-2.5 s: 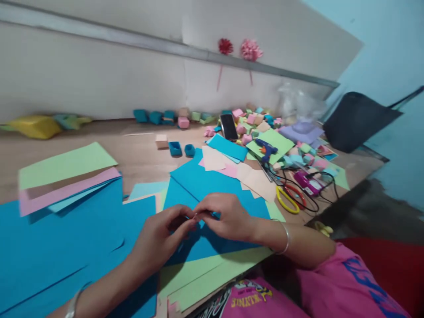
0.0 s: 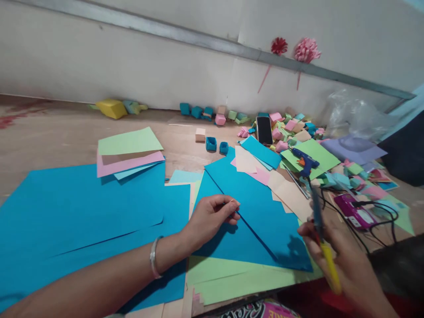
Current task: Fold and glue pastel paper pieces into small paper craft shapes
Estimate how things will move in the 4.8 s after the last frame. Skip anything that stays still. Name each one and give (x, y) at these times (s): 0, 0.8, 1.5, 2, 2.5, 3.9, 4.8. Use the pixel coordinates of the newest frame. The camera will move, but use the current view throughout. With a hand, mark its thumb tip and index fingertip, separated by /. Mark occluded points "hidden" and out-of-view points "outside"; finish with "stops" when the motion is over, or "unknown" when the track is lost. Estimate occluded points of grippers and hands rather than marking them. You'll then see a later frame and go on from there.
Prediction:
scissors with yellow and red handles: (323, 240) (261, 224) (262, 227) (263, 229) (264, 229) (316, 215) (316, 215)
left hand: (241, 203)/(240, 209) (238, 210)/(240, 213) (241, 208)/(242, 212) (243, 207)/(244, 212) (244, 209)/(245, 214) (244, 212)/(241, 202) (241, 215)/(234, 207)
right hand: (313, 243)/(310, 212) (261, 234)/(259, 207) (266, 235)/(256, 210) (268, 235)/(258, 212) (265, 238)/(258, 218) (281, 213)/(272, 203) (250, 225)/(250, 231)

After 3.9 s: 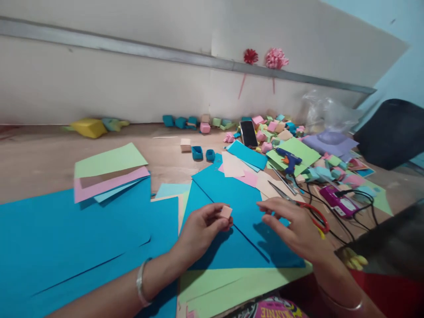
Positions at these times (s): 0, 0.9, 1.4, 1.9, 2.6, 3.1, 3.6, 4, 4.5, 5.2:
blue hot glue gun: (289, 159) (289, 159) (287, 153) (298, 148) (291, 204) (271, 223) (261, 230) (259, 231) (286, 223) (286, 224)
left hand: (231, 219)/(229, 209) (229, 222)/(221, 215) (223, 223)/(225, 228) (220, 217)/(221, 223) (213, 218)/(218, 221) (212, 214)/(215, 219) (207, 220)/(216, 221) (205, 222)/(216, 222) (218, 211)/(215, 202) (222, 213)/(225, 213)
right hand: (266, 214)/(258, 206) (238, 232)/(238, 237) (286, 162)/(286, 166) (297, 151)/(299, 159) (280, 212)/(282, 202) (266, 238)/(261, 228) (256, 241)/(260, 242) (251, 240)/(262, 246) (270, 241)/(266, 233) (270, 238)/(266, 231)

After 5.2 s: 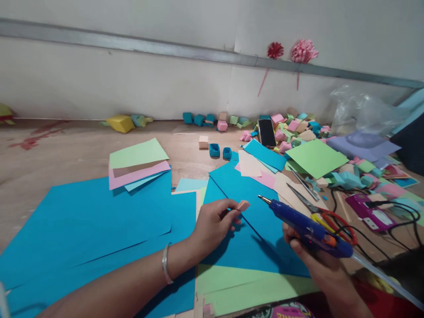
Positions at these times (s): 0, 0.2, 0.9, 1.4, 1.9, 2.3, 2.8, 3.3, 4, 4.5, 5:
small folded peach paper piece: (242, 206) (243, 205) (245, 210) (247, 213) (245, 212) (246, 215) (246, 216) (246, 216) (252, 222) (253, 233) (249, 234)
blue hot glue gun: (310, 230) (308, 230) (298, 231) (291, 231) (291, 228) (289, 233) (293, 228) (289, 234) (280, 209) (278, 212) (274, 211)
left hand: (240, 211)/(243, 211) (242, 211)/(245, 208) (246, 214)/(247, 217) (244, 218)/(248, 217) (239, 214)/(241, 220) (236, 217)/(243, 224) (238, 219)/(244, 226) (238, 219)/(244, 225) (247, 227)/(245, 214) (250, 243)/(252, 238) (250, 240)/(249, 238)

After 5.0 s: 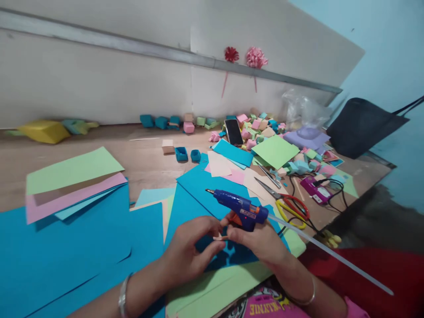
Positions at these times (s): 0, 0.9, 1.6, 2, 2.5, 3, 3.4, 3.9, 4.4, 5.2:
small folded peach paper piece: (219, 237) (210, 215) (218, 219) (213, 221) (211, 217) (211, 214) (218, 216) (215, 213) (216, 217) (211, 214)
blue hot glue gun: (240, 208) (279, 145) (278, 151) stops
left hand: (221, 242)/(219, 241) (214, 219)/(215, 226) (217, 224)/(219, 225) (213, 230)/(214, 217) (211, 219)/(209, 204) (214, 217)/(207, 201) (216, 221)/(218, 227) (220, 220)/(213, 228) (216, 227)/(212, 236) (219, 219)/(215, 229)
right hand: (227, 232)/(225, 226) (278, 149)/(278, 143) (231, 217)/(223, 207) (217, 218)/(218, 225) (215, 222)/(223, 221) (215, 219)/(214, 218) (218, 221)/(222, 223) (218, 217)/(226, 218) (223, 222)/(217, 226) (224, 226)/(213, 228)

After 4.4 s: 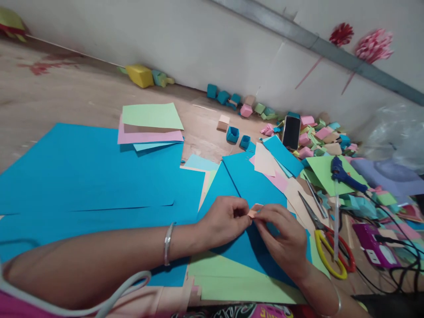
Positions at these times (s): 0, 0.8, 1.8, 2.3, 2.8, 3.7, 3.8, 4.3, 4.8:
small folded peach paper piece: (254, 210) (251, 205) (260, 214) (260, 219) (259, 209) stops
left hand: (251, 219)/(245, 226) (260, 216)/(250, 221) (264, 221)/(251, 231) (254, 214)/(254, 215) (253, 208)/(248, 203) (258, 215)/(252, 221) (258, 214)/(252, 221) (261, 214)/(254, 221) (260, 223)/(254, 223)
right hand: (260, 220)/(255, 220) (261, 224)/(251, 220) (257, 220)/(261, 233) (260, 216)/(257, 213) (268, 222)/(265, 219) (256, 219)/(259, 219) (257, 221)/(259, 219) (260, 218)/(265, 219) (259, 219)/(264, 217)

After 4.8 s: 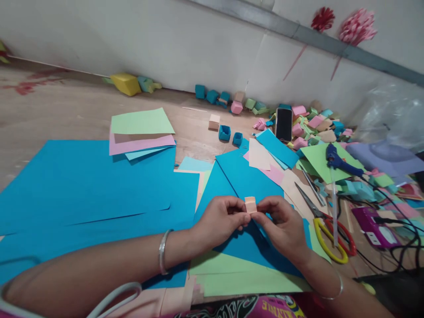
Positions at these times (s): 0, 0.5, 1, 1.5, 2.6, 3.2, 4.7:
small folded peach paper piece: (251, 205) (256, 213) (251, 205) (250, 206) (201, 141) hidden (199, 139)
pink paper strip: (275, 173) (275, 173) (275, 173) (275, 173) (275, 173) (275, 173) (227, 221)
left hand: (255, 218)/(250, 219) (258, 224)/(253, 227) (257, 205)/(250, 213) (258, 206)/(244, 217) (202, 133)/(200, 137) (222, 147)/(224, 147) (203, 231)/(201, 234)
right hand: (255, 214)/(259, 212) (259, 221)/(273, 232) (254, 215)/(262, 217) (259, 214)/(259, 219) (253, 215)/(251, 221) (302, 197)/(296, 195) (251, 227)/(247, 235)

